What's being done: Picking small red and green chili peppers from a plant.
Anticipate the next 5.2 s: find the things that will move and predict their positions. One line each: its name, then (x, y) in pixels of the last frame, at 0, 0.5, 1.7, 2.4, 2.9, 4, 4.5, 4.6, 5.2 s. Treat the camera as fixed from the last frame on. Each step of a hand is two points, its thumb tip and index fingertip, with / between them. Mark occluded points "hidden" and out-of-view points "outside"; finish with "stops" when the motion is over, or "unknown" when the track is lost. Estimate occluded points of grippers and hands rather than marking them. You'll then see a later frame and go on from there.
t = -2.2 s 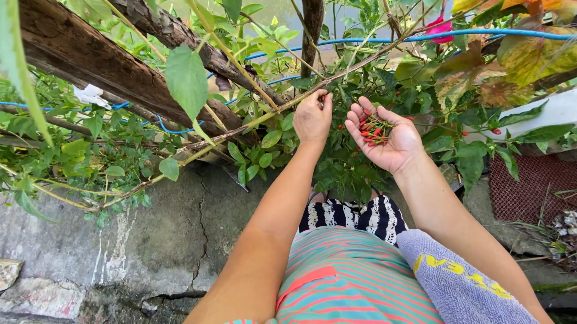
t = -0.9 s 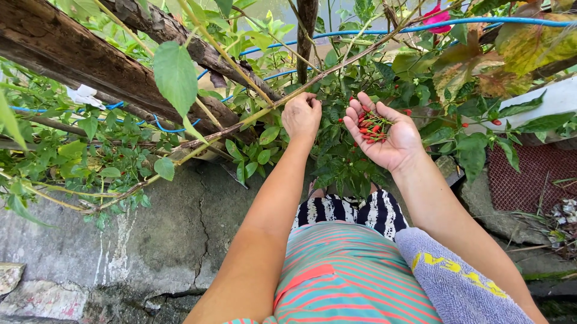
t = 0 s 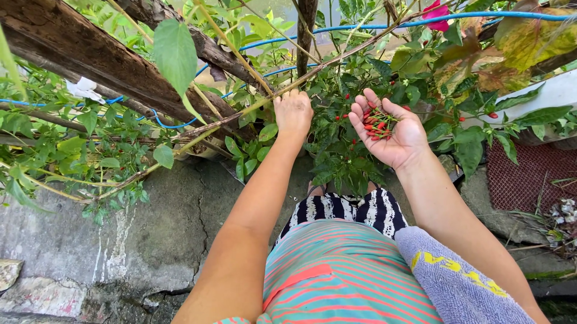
bunch of small red and green chili peppers: (379, 124) (375, 124) (369, 135) (379, 135) (386, 136) (368, 130) (371, 130) (372, 132) (376, 139)
left hand: (304, 107)/(302, 101) (311, 105)/(306, 101) (366, 128)/(367, 118) (349, 91)/(350, 83) (339, 95)/(340, 92) (329, 104)/(327, 99) (334, 97)/(333, 94) (339, 93)/(338, 89) (373, 131)/(379, 120)
right hand: (384, 98)/(367, 90) (381, 99)/(363, 91) (371, 107)/(353, 101) (387, 112)/(371, 104) (394, 112)/(379, 103) (374, 105)/(358, 98) (378, 107)/(361, 99) (379, 108)/(362, 100) (383, 112)/(366, 105)

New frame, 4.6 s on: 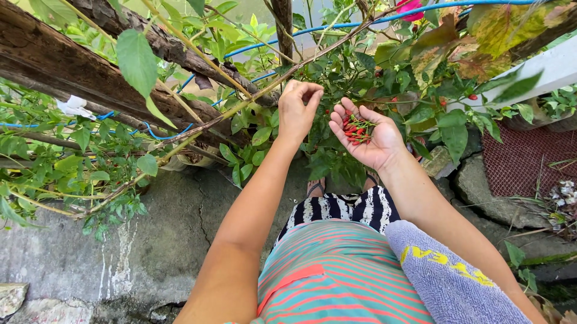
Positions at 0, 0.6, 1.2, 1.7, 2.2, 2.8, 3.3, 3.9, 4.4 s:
bunch of small red and green chili peppers: (357, 131) (362, 137) (367, 130) (377, 127) (378, 126) (378, 125) (379, 124) (384, 118) (393, 116)
left hand: (321, 94)/(320, 90) (356, 130)/(360, 118) (377, 78)/(383, 61) (369, 65)/(372, 62) (367, 62)/(368, 60) (369, 66)/(367, 65) (366, 72)/(364, 70) (383, 63)/(380, 58) (404, 101)/(401, 96)
right hand: (362, 106)/(344, 99) (366, 109)/(348, 104) (374, 107)/(360, 103) (384, 105)/(366, 98) (384, 103)/(368, 95) (386, 102)/(369, 94) (386, 101)/(370, 94) (393, 96)/(378, 86) (400, 91)/(386, 89)

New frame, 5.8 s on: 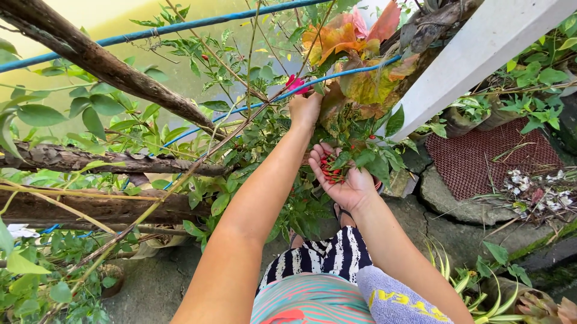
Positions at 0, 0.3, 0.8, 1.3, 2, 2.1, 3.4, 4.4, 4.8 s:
bunch of small red and green chili peppers: (334, 168) (331, 169) (330, 167) (330, 164) (330, 164) (330, 165) (323, 170) stops
left hand: (320, 92)/(317, 93) (316, 85)/(307, 95) (324, 96)/(320, 95) (323, 101)/(313, 100) (321, 103)/(313, 103) (316, 102)/(312, 102) (294, 127)/(282, 107) (297, 122)/(289, 111) (289, 115)/(284, 109)
right hand: (341, 150)/(324, 144) (337, 149)/(321, 144) (337, 147)/(320, 141) (336, 145)/(320, 140) (335, 144)/(320, 139) (335, 144)/(320, 138) (328, 149)/(314, 143) stops

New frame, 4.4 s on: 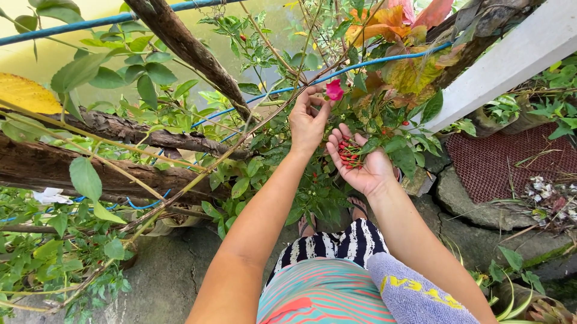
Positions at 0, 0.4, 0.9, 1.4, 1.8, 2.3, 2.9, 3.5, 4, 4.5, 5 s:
bunch of small red and green chili peppers: (350, 154) (350, 154) (350, 153) (356, 152) (360, 150) (357, 149) (356, 145) (355, 144) (353, 142) (343, 141) (311, 140)
left hand: (330, 102)/(323, 89) (323, 94)/(317, 88) (321, 104)/(316, 100) (346, 91)/(347, 77) (349, 94)/(348, 85) (348, 97)/(345, 87) (353, 97)/(344, 89) (353, 96)/(342, 94) (328, 103)/(327, 100) (330, 125)/(328, 120) (292, 131)/(289, 125)
right hand: (357, 133)/(342, 126) (356, 133)/(341, 126) (356, 132)/(342, 125) (363, 132)/(350, 125) (366, 129)/(353, 122) (363, 128)/(349, 121) (362, 125)/(348, 118) (362, 123)/(348, 117) (358, 122)/(345, 114) (345, 118)/(330, 113) (308, 115)/(295, 118)

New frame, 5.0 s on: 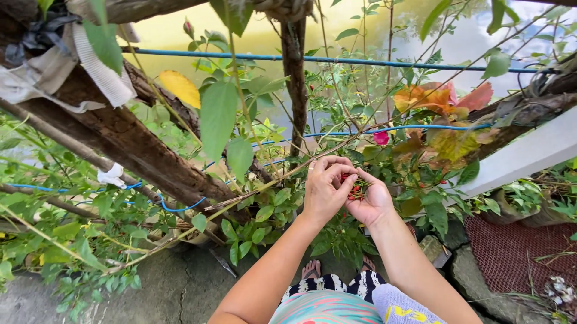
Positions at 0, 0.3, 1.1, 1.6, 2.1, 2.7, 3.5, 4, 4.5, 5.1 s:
bunch of small red and green chili peppers: (357, 191) (351, 183) (339, 172) (343, 174) (343, 172) (343, 172) (343, 173) (342, 174) (344, 177) (344, 186)
left hand: (353, 178)/(352, 173) (340, 169)/(341, 163) (289, 99)/(289, 95) (317, 78)/(322, 63) (298, 81)/(300, 78) (284, 86)/(283, 76) (268, 72)/(275, 76) (263, 77)/(270, 88) (278, 88)/(272, 85) (285, 106)/(284, 104)
right hand: (359, 168)/(347, 168) (354, 161)/(340, 158) (342, 151)/(330, 145) (347, 156)/(334, 148) (348, 153)/(334, 147) (347, 154)/(335, 148) (347, 154)/(334, 148) (346, 156)/(333, 148) (349, 157)/(335, 149) (348, 168)/(335, 161)

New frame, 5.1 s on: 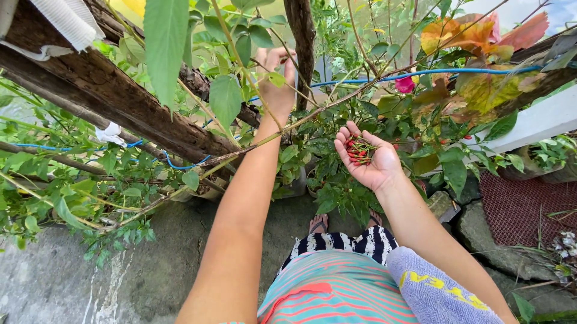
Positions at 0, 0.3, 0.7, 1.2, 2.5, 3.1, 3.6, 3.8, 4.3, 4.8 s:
bunch of small red and green chili peppers: (359, 150) (353, 161) (349, 171) stops
left hand: (290, 60)/(289, 57) (301, 120)/(298, 118) (343, 161)/(343, 153) (303, 139)/(303, 135) (304, 131)/(298, 133) (306, 142)/(304, 146) (306, 142)/(304, 146) (307, 141)/(304, 147) (309, 143)/(307, 150) (308, 144)/(307, 145)
right hand: (364, 130)/(349, 122) (357, 141)/(343, 135) (352, 149)/(337, 149) (352, 151)/(337, 146) stops

